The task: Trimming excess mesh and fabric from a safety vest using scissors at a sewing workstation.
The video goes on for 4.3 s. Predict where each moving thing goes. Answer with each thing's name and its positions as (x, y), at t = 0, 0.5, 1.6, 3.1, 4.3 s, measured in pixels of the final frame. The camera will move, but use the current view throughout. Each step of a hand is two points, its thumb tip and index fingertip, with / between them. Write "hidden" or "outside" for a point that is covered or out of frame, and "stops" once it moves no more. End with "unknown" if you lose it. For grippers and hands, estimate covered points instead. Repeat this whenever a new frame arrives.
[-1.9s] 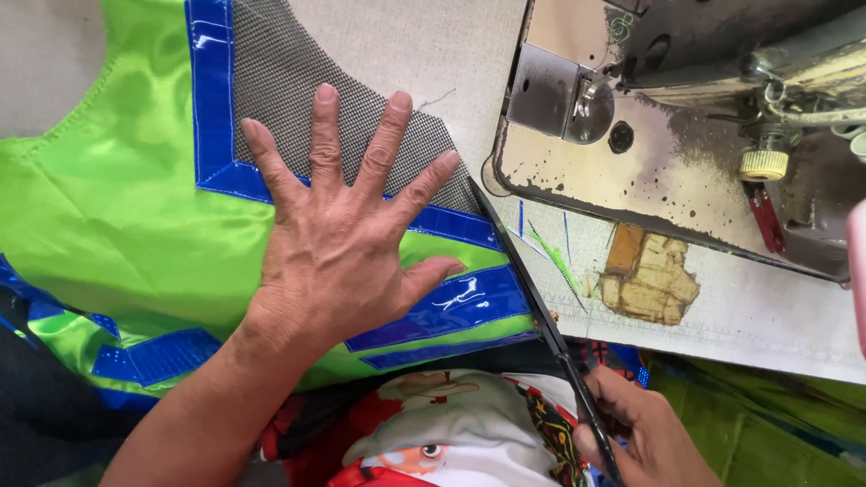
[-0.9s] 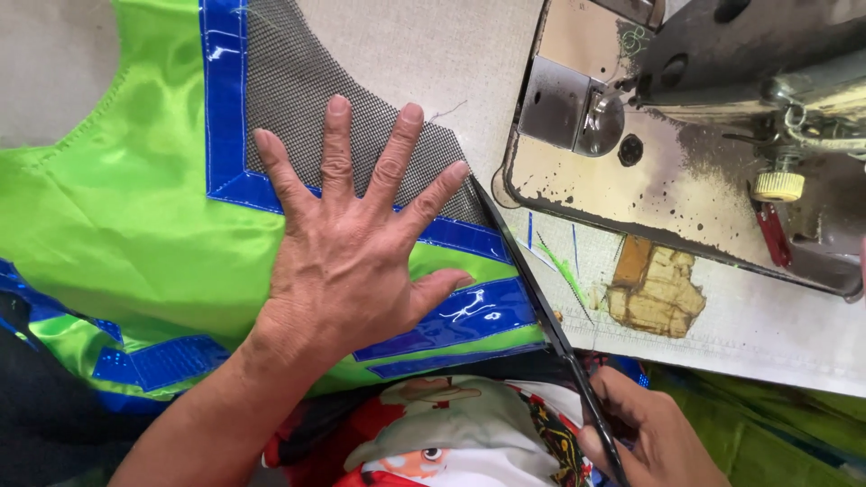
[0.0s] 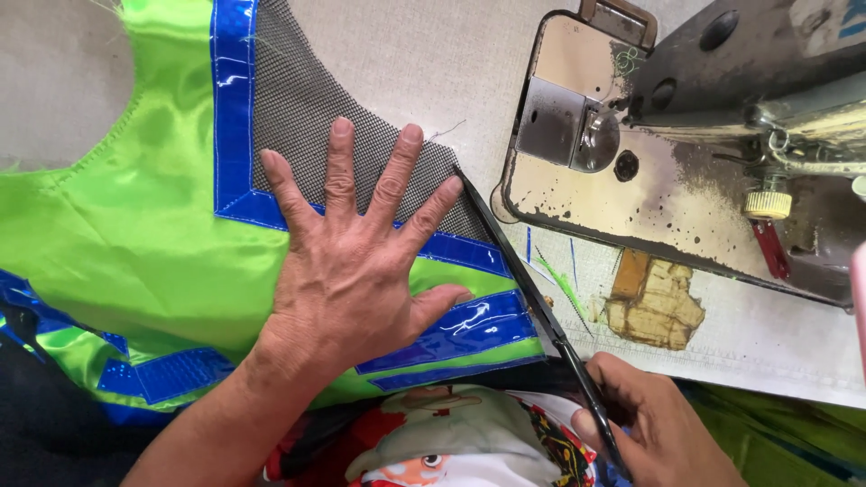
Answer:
large black scissors: (545, 319) (546, 309) (571, 289) (661, 304) (738, 246)
green safety vest with blue stripes and black mesh: (238, 249) (238, 249) (238, 249) (238, 249) (261, 240)
right hand: (559, 403)/(557, 407) (568, 395)/(559, 408) (609, 349)/(657, 367) (653, 346)/(684, 364) (710, 312)/(747, 276)

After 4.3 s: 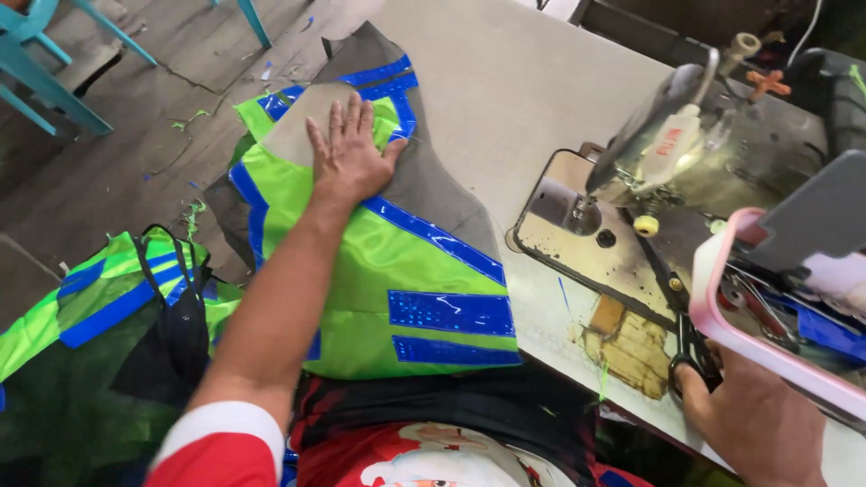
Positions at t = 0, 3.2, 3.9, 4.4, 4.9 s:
large black scissors: (673, 291) (669, 285) (669, 285) (681, 299) (594, 425)
green safety vest with blue stripes and black mesh: (363, 237) (369, 190) (354, 204) (378, 217) (375, 230)
left hand: (399, 137)/(362, 99) (494, 269)/(508, 214) (492, 240)/(504, 186) (499, 292)/(523, 244) (494, 302)/(513, 245)
right hand: (683, 375)/(718, 352) outside (677, 397)/(709, 358) (688, 371)/(728, 382) outside

